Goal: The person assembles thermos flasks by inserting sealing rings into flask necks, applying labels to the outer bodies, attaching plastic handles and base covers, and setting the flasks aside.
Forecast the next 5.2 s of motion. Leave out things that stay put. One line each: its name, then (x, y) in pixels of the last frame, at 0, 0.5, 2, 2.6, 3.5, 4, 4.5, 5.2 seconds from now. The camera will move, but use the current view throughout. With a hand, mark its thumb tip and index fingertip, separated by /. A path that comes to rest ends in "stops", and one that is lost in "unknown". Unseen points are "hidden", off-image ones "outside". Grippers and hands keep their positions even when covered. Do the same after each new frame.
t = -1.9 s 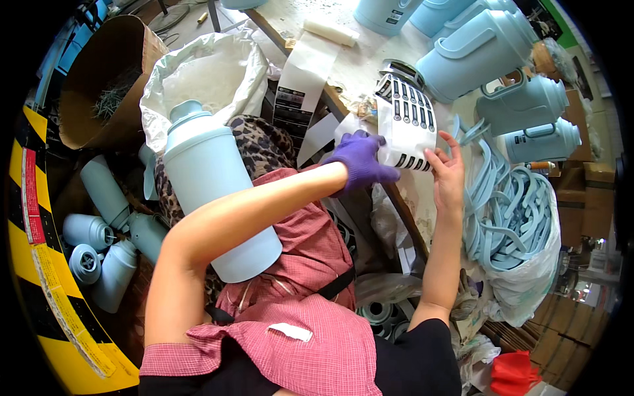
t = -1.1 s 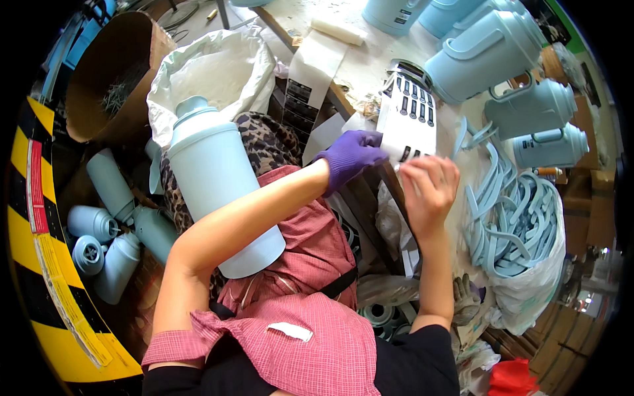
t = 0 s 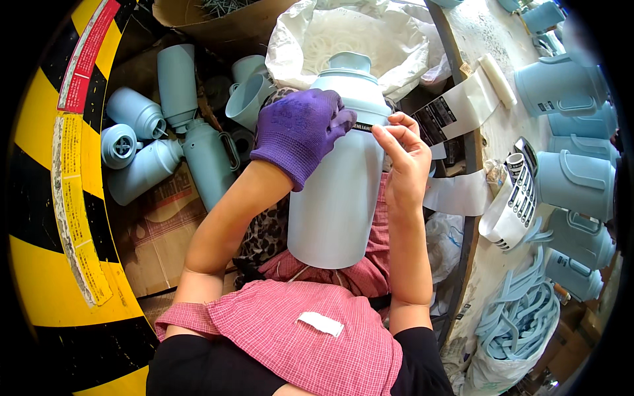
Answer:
light blue thermos flask body: (339, 173) (339, 173) (322, 176) (341, 86) (330, 200) (300, 229) (354, 226) (301, 212)
narrow black brand label: (361, 127) (359, 129) (301, 114) (225, 111) (232, 225) (235, 227) (239, 231) hidden
round light blue base cover: hidden hidden hidden (408, 280) (461, 273) (410, 235) (438, 267) (398, 241)
left hand: (351, 115)/(329, 114) (349, 117)/(326, 115) (329, 68)/(354, 69) (240, 105)/(240, 84) (233, 191)/(220, 165) (178, 258)/(150, 209) (208, 159)/(212, 130) (179, 234)/(182, 148)
right hand: (375, 132)/(377, 133) (369, 130)/(374, 133) (375, 319)/(369, 318) (433, 287)/(439, 262) (418, 329)/(447, 303) (438, 225)/(415, 191) (486, 259)/(485, 207) (542, 277)/(547, 277)

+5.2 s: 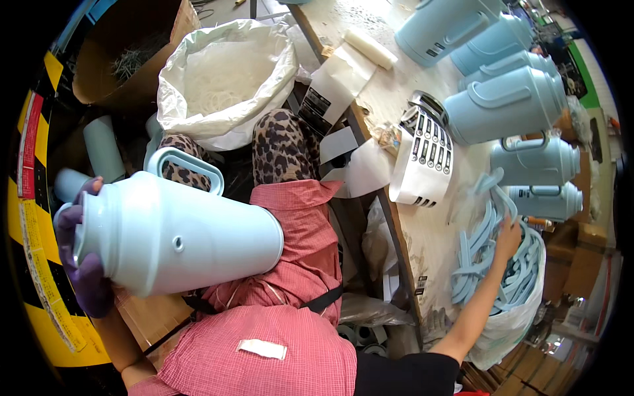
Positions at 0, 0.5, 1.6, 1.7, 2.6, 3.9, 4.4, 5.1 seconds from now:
light blue thermos flask body: (178, 236) (162, 228) (186, 280) (183, 284) (210, 312) (240, 139) (544, 177) (499, 95)
round light blue base cover: (274, 238) (230, 180) hidden hidden hidden (262, 285) (471, 149) hidden
light blue U-shaped carrying handle: (503, 198) (530, 198) (166, 111) (168, 107) (100, 254) (157, 201) (567, 176) (495, 73)
left hand: (91, 265)/(86, 209) (113, 304)/(73, 235) (223, 343)/(153, 317) (232, 348)/(159, 319) (190, 287)/(183, 262) (106, 185)/(115, 136) (162, 202)/(166, 189) (136, 233)/(136, 227)
right hand: (507, 218)/(513, 215) (523, 238)/(544, 238) (272, 174)/(266, 109) (266, 168)/(264, 106) (289, 261)/(324, 172) (278, 116)/(261, 102) (522, 212)/(527, 222) (507, 143)/(523, 140)

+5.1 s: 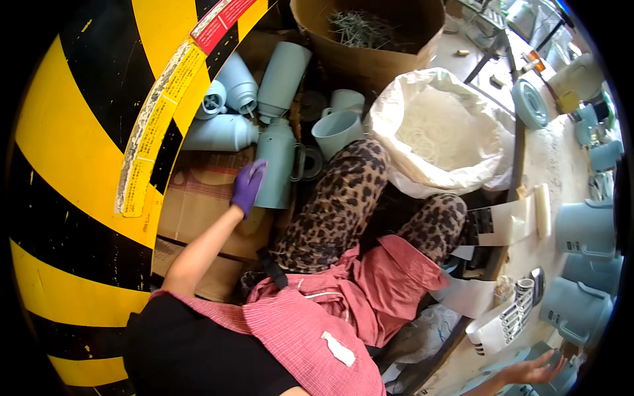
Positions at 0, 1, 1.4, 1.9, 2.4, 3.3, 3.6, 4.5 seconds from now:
light blue thermos flask body: (218, 133) (227, 189) (284, 174) (367, 290) (353, 278) outside (317, 134) (389, 257)
thin plastic sprue: hidden (226, 203) (335, 179) (455, 247) (389, 250) hidden hidden hidden
left hand: (261, 166)/(264, 161) (235, 216)/(225, 227) (232, 200)/(200, 155) (361, 220)/(381, 189) (366, 276)/(422, 205) (352, 3)/outside (194, 164)/(204, 70) (367, 306)/(399, 252)
right hand: (552, 346)/(561, 351) (250, 227)/(231, 183) (291, 221)/(341, 148) (425, 273)/(444, 250) (364, 273)/(384, 249) (482, 161)/(479, 154) (442, 132)/(440, 131) (455, 238)/(463, 206)

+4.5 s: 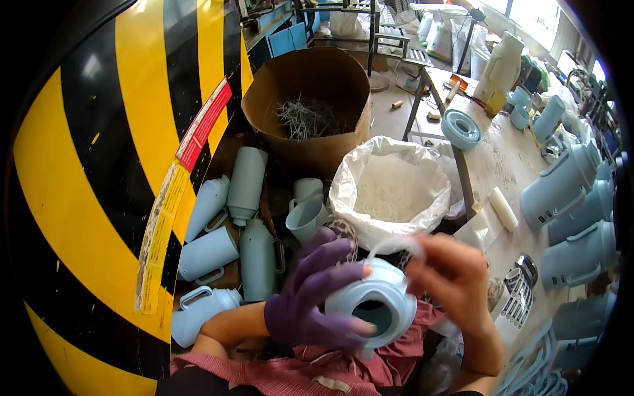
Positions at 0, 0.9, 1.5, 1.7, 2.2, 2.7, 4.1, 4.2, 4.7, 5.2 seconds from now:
light blue thermos flask body: (371, 305) (375, 296) (384, 296) (385, 295) (351, 282) (372, 286) stops
translucent white sealing ring: (394, 255) (377, 302) (390, 293) (387, 297) hidden hidden hidden hidden hidden hidden
rectangular black product label: hidden hidden hidden hidden hidden hidden (483, 214) (483, 213) (451, 281) (365, 342)
left hand: (359, 341)/(361, 292) (378, 338)/(360, 299) (394, 326)/(371, 294) (390, 325)/(371, 297) (369, 225)/(357, 222) (462, 231)/(454, 228) (313, 263)/(324, 254) (306, 272)/(316, 263) (338, 345)/(341, 314) (347, 350)/(360, 333)
right hand: (412, 270)/(409, 245) (391, 300)/(387, 288) (392, 307)/(396, 303) (388, 316)/(391, 310) (499, 214)/(498, 202) (497, 216)/(505, 198) (482, 216)/(487, 212) (484, 216)/(486, 213) (460, 280)/(462, 275) (371, 338)/(384, 327)

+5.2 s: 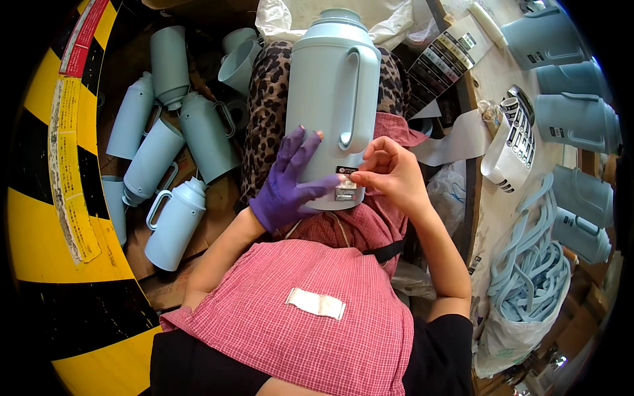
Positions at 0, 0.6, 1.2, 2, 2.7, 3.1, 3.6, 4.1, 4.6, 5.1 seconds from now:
light blue thermos flask body: (332, 114) (305, 127) (334, 126) (331, 114) (331, 114) (331, 114) (331, 114) (331, 114) (333, 111) (335, 117)
rectangular black product label: (346, 184) (364, 204) hidden hidden hidden hidden hidden hidden hidden hidden
narrow black brand label: hidden hidden (501, 171) (503, 165) (503, 171) (411, 171) (344, 85) (345, 79) (336, 78) (342, 101)
left hand: (328, 201)/(336, 172) (234, 85)/(223, 33) (392, 37)/outside (484, 148)/(502, 154) (491, 152)/(502, 155) (386, 118)/(396, 117) (326, 72)/(320, 79) (330, 66)/(312, 73) (335, 71)/(318, 29) (370, 34)/(361, 10)
right hand: (353, 176)/(365, 160) (368, 164)/(363, 113) (503, 188)/(515, 190) (509, 171)/(514, 167) (503, 179)/(508, 178) (422, 180)/(430, 177) (362, 85)/(366, 88) (356, 75)/(363, 79) (412, 168)/(414, 160) (368, 286)/(368, 289)

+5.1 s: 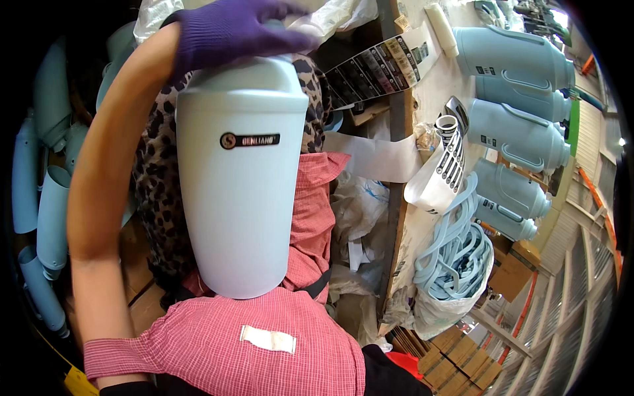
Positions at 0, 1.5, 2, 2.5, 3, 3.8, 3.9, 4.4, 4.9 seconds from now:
light blue thermos flask body: (244, 168) (148, 76) (263, 253) (249, 256) (242, 262) (278, 227) (273, 230) (220, 232) (169, 255)
narrow black brand label: (250, 141) (64, 175) (183, 300) (162, 324) (142, 314) (190, 275) (192, 289) hidden hidden
round light blue base cover: hidden (314, 252) (412, 279) (418, 265) (395, 305) (385, 236) (375, 233) (327, 242) (283, 223)
left hand: (298, 50)/(289, 6) (73, 172)/(55, 152) (113, 250)/(127, 239) (96, 250)/(109, 239) (90, 222)/(103, 208) (97, 215)/(102, 189) (108, 227)/(106, 202) (98, 254)/(99, 210) unknown
right hand: (296, 286)/(296, 285) (300, 285)/(313, 261) (391, 318)/(410, 285) (386, 335)/(406, 302) (357, 355)/(385, 329) (441, 205)/(427, 143) (442, 201)/(430, 149) (434, 238)/(416, 215) (473, 210)/(473, 204)

